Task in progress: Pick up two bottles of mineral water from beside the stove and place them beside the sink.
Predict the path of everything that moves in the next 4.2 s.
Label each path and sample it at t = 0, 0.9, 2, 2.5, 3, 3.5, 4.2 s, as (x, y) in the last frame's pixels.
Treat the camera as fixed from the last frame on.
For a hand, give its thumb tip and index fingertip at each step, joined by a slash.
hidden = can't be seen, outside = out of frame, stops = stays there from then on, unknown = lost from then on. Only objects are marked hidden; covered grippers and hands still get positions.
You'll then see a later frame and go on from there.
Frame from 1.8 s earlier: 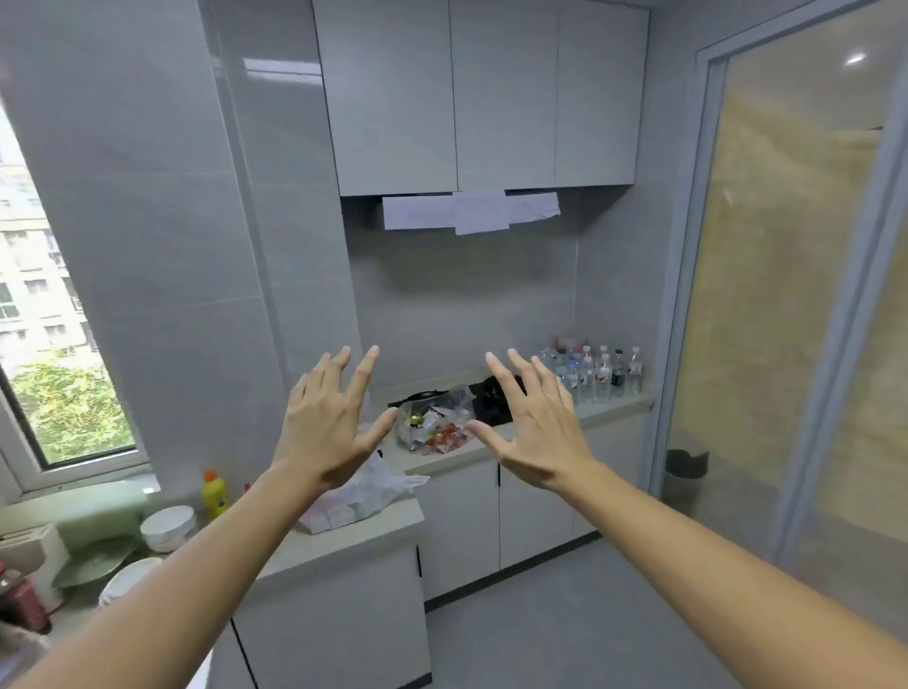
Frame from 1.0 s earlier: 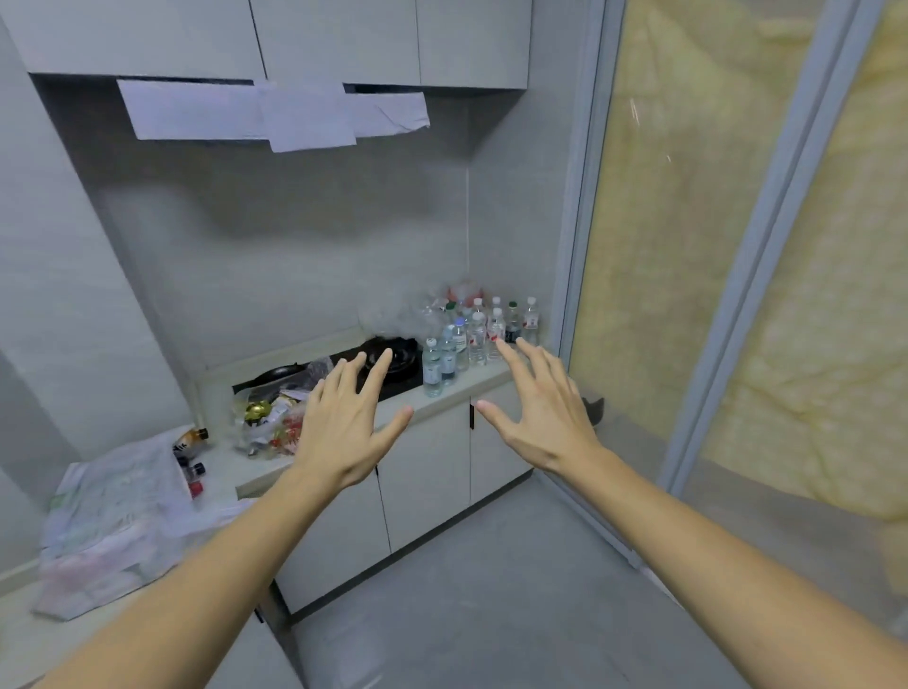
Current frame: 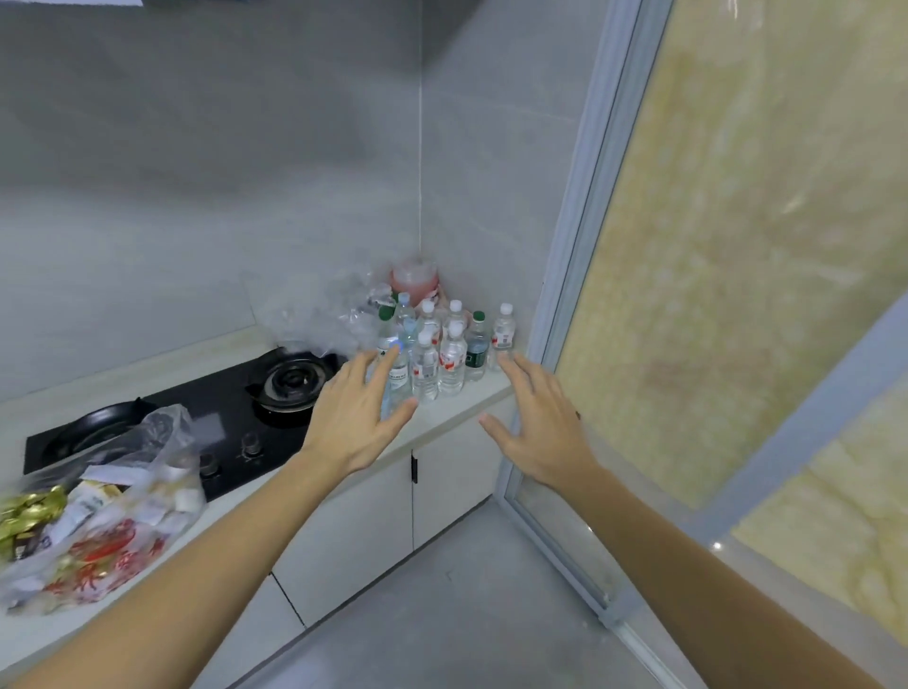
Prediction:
clear water bottle with white cap and red-white label: (424, 368) (424, 368) (446, 380) (437, 380) (432, 394) (303, 586) hidden
clear water bottle with white cap and red-white label: (451, 359) (451, 359) (464, 363) (468, 368) (446, 368) (343, 490) hidden
left hand: (413, 395)/(392, 347) (436, 358)/(415, 331) (452, 381)/(440, 363) (457, 367)/(439, 364) (440, 367)/(418, 368) (247, 551)/(270, 526) unknown
right hand: (481, 411)/(505, 353) (476, 351)/(472, 318) (462, 368)/(462, 351) (467, 362)/(461, 348) (445, 351)/(433, 344) (318, 437)/(289, 463) unknown

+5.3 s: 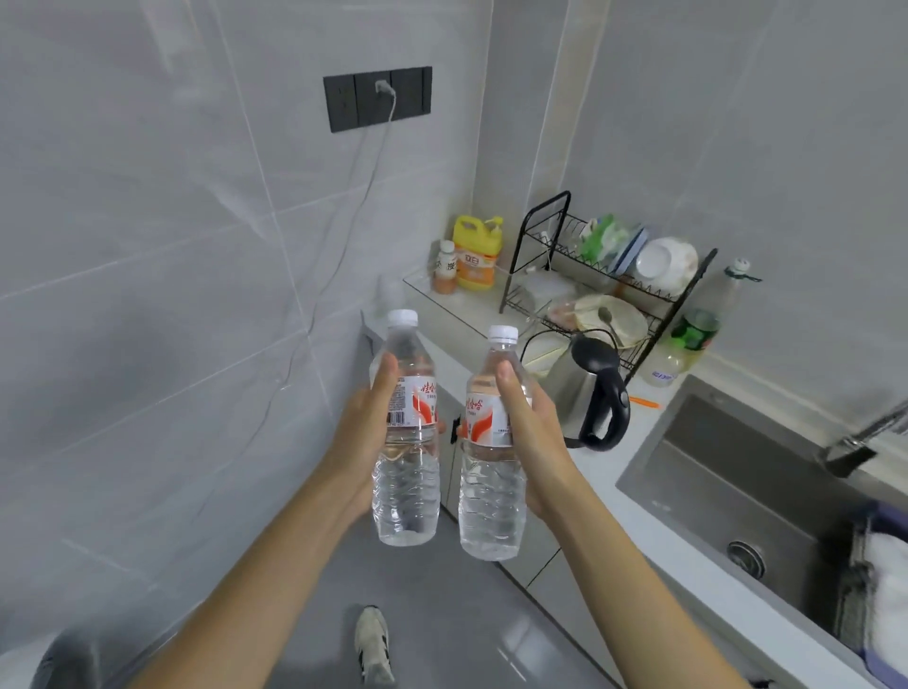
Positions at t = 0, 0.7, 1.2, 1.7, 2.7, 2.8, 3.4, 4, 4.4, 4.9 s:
clear water bottle with white cap and red-white label: (406, 430) (440, 229) (479, 217) (486, 257) (505, 277) (503, 272) (501, 266) (501, 270) stops
clear water bottle with white cap and red-white label: (495, 443) (490, 246) (520, 229) (511, 254) (525, 277) stops
left hand: (404, 356)/(435, 387) (457, 203)/(462, 226) (498, 214)/(496, 216) (498, 273)/(497, 266) (504, 294)/(513, 281) (511, 282)/(511, 272) (510, 271)/(508, 263) (506, 274)/(517, 266) (509, 272)/(524, 266) (516, 276)/(524, 264)
right hand: (491, 366)/(483, 372) (498, 220)/(508, 228) (524, 210)/(530, 220) (506, 253)/(521, 254) (525, 279)/(539, 283) (524, 279)/(539, 283) (528, 281)/(531, 273) (527, 284)/(535, 274) (533, 286)/(546, 279) (531, 283)/(543, 275)

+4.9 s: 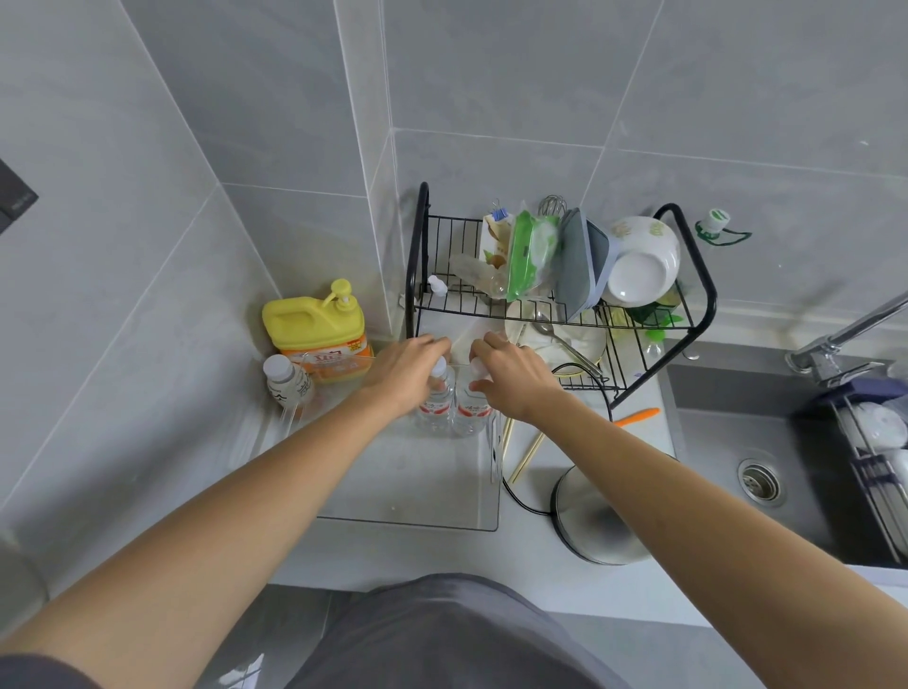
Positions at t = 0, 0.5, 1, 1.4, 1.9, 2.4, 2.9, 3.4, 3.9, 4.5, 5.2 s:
left hand: (442, 382)/(442, 356) (432, 382)/(436, 361) (447, 383)/(442, 349) (468, 350)/(442, 301) (613, 393)/(600, 324) outside unknown
right hand: (472, 383)/(480, 358) (471, 383)/(482, 357) (466, 385)/(478, 354) (495, 348)/(512, 322) (661, 427)/(720, 375) outside unknown

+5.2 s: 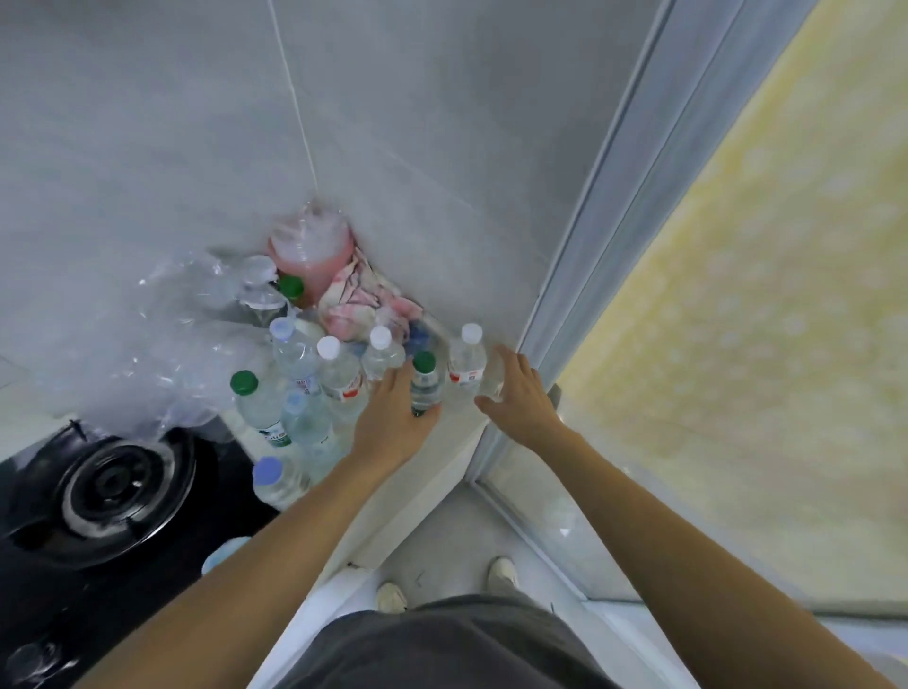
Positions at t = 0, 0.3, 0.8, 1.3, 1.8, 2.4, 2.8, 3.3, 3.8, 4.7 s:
clear water bottle with green cap and dark green label: (424, 385) (426, 384) (421, 398) (368, 475) outside hidden hidden hidden hidden hidden
clear water bottle with white cap and red-white label: (467, 364) (465, 361) (466, 377) (425, 412) outside hidden hidden hidden hidden hidden
left hand: (440, 400)/(419, 351) (449, 396)/(420, 371) (446, 405)/(421, 383) (401, 465)/(352, 456) outside unknown
right hand: (476, 399)/(495, 348) (460, 380)/(472, 343) (459, 398)/(464, 363) (426, 429)/(403, 388) outside unknown

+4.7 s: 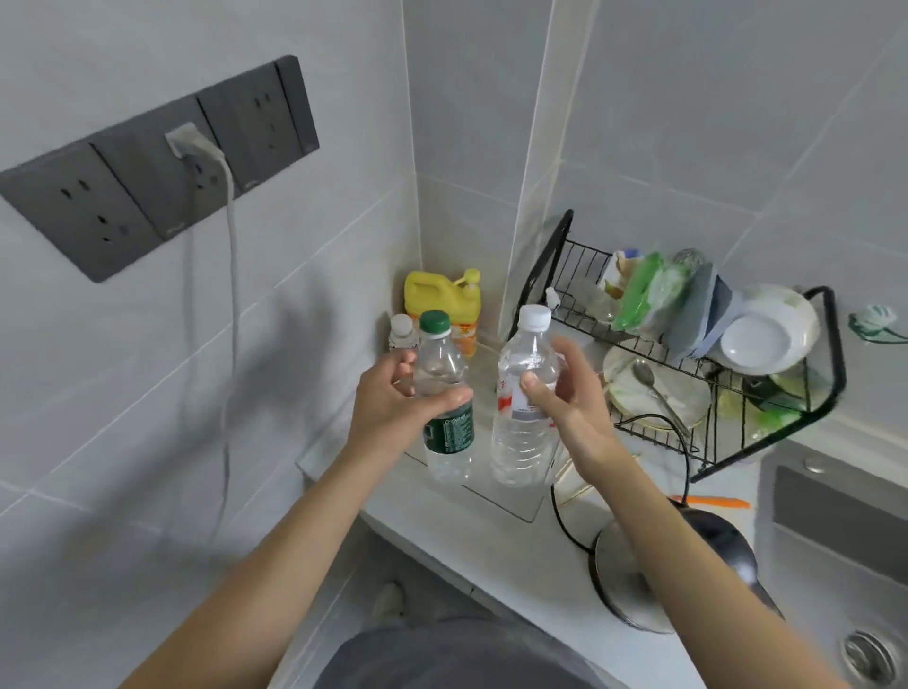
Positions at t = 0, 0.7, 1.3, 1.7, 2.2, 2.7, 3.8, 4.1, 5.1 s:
clear water bottle with green cap and dark green label: (444, 399) (468, 411) (494, 417) (494, 417) (499, 413) (498, 415) (505, 417) (505, 417) hidden
clear water bottle with white cap and red-white label: (525, 398) (516, 436) (527, 431) (529, 432) (533, 434) (534, 434) (540, 434) (540, 434) hidden
left hand: (466, 394)/(428, 361) (486, 433)/(475, 398) (507, 438)/(506, 402) (517, 409)/(507, 392) (499, 399)/(524, 397) (503, 402)/(520, 389) (516, 404)/(532, 366) (582, 351)/(585, 304) unknown
right hand: (520, 380)/(531, 347) (502, 440)/(528, 412) (521, 433)/(542, 410) (522, 412)/(551, 412) (545, 420)/(545, 399) (543, 424)/(544, 401) (539, 416)/(558, 391) (618, 392)/(647, 357) unknown

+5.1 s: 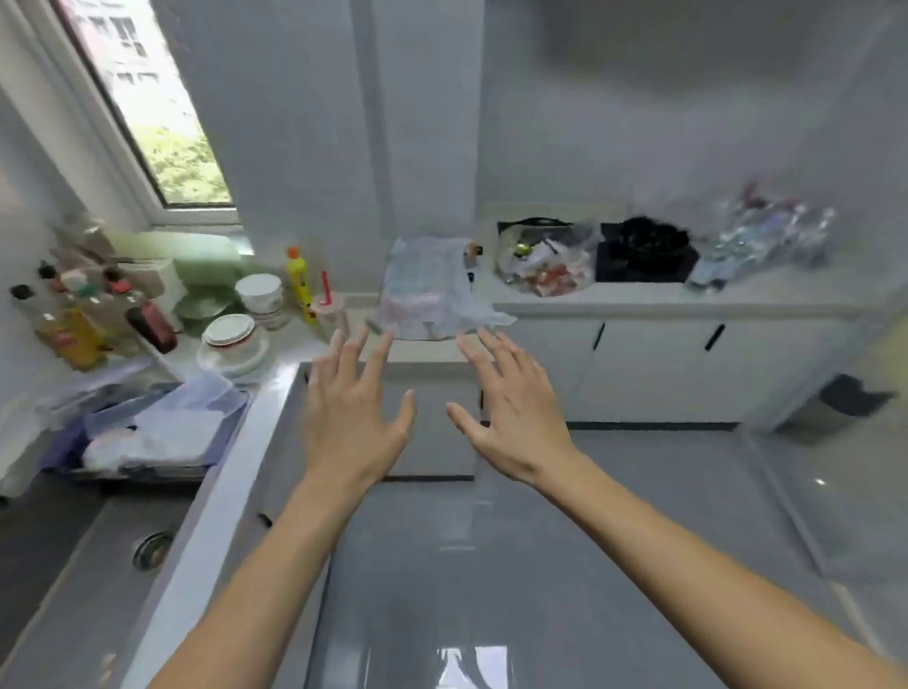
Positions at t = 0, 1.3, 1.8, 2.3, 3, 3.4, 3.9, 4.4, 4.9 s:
clear water bottle with white cap and red-white label: hidden (785, 230) (785, 230) (788, 230) (791, 231) (821, 203) (873, 165) (835, 224) (730, 336)
clear water bottle with white cap and red-white label: hidden (807, 241) (807, 241) (807, 241) (809, 239) (853, 228) outside (871, 204) (734, 281)
left hand: (412, 391)/(387, 333) (777, 218)/(779, 190) (839, 213)/(836, 188) (815, 213)/(806, 197) (797, 229)/(788, 211) (828, 203)/(820, 183) (886, 145)/(862, 148) (830, 171)/(828, 199) (745, 265)/(687, 301)
right hand: (451, 400)/(466, 335) (812, 228)/(845, 208) (872, 217)/(899, 200) (847, 224)/(866, 212) (809, 236)/(815, 230) (854, 221)/(864, 220) outside (879, 162)/(849, 189) (752, 227)/(698, 281)

